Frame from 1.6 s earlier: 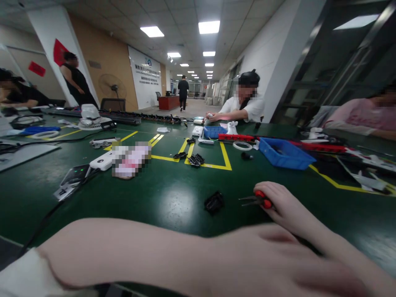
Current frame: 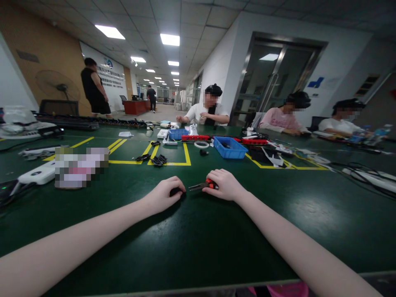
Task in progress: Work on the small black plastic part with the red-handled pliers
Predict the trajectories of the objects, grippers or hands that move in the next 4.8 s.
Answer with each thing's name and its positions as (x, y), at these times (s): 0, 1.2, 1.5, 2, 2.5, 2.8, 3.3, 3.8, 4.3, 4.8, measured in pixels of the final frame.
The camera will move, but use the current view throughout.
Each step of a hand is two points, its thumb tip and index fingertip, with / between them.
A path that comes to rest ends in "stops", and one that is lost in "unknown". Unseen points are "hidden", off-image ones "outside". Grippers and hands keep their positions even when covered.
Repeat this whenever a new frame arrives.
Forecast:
small black plastic part: (176, 191) (181, 195) (181, 196) (180, 196) (181, 197) (181, 196) (182, 197) (183, 198) (182, 196) (181, 195)
left hand: (180, 193)/(186, 193) (183, 197)/(186, 197) (184, 198)/(185, 198) (184, 198)/(184, 199) (184, 198)/(184, 199) (184, 198)/(185, 199) (185, 198)/(186, 199) (187, 205)/(189, 197) (187, 205)/(187, 197) (188, 202)/(187, 195)

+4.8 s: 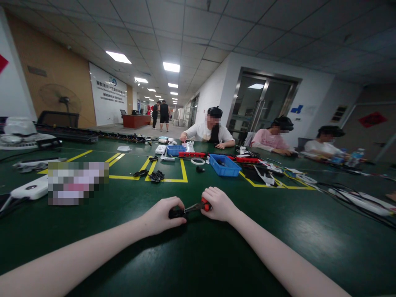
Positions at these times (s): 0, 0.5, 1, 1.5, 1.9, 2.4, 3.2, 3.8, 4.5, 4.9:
left hand: (185, 221)/(184, 213) (184, 228)/(186, 218) (184, 230)/(187, 219) (184, 228)/(187, 216) (186, 222)/(184, 214) (186, 223)/(185, 214) (186, 217)/(184, 210) (184, 218)/(184, 210) (182, 216)/(184, 208) (181, 216)/(184, 208)

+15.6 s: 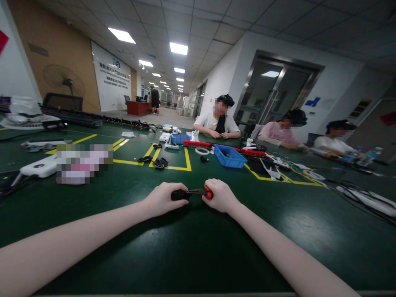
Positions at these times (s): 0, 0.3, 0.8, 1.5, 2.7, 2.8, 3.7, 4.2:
red-handled pliers: (206, 192) (206, 192) (206, 192) (206, 192) (207, 187) (207, 187) (212, 178) (208, 175)
left hand: (187, 202)/(189, 194) (185, 201)/(188, 193) (185, 201)/(188, 192) (186, 202)/(188, 193) (181, 198)/(186, 196) (182, 196)/(185, 197) (178, 191)/(182, 194) (182, 196)/(184, 194)
right hand: (205, 196)/(208, 193) (204, 196)/(208, 193) (204, 195)/(208, 193) (204, 196)/(208, 193) (199, 191)/(206, 186) (200, 191)/(206, 185) (218, 184)/(222, 168) (210, 179)/(219, 168)

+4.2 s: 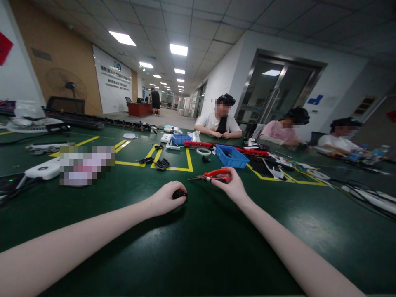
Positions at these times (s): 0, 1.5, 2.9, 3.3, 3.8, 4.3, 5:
small black plastic part: (179, 195) (178, 188) (176, 187) (176, 188) (177, 187) (176, 187) (180, 190)
left hand: (185, 198)/(186, 195) (185, 191)/(181, 186) (184, 190)/(183, 186) (184, 190)/(183, 187) (184, 189)/(183, 187) (184, 191)/(183, 186) (184, 183)/(183, 191)

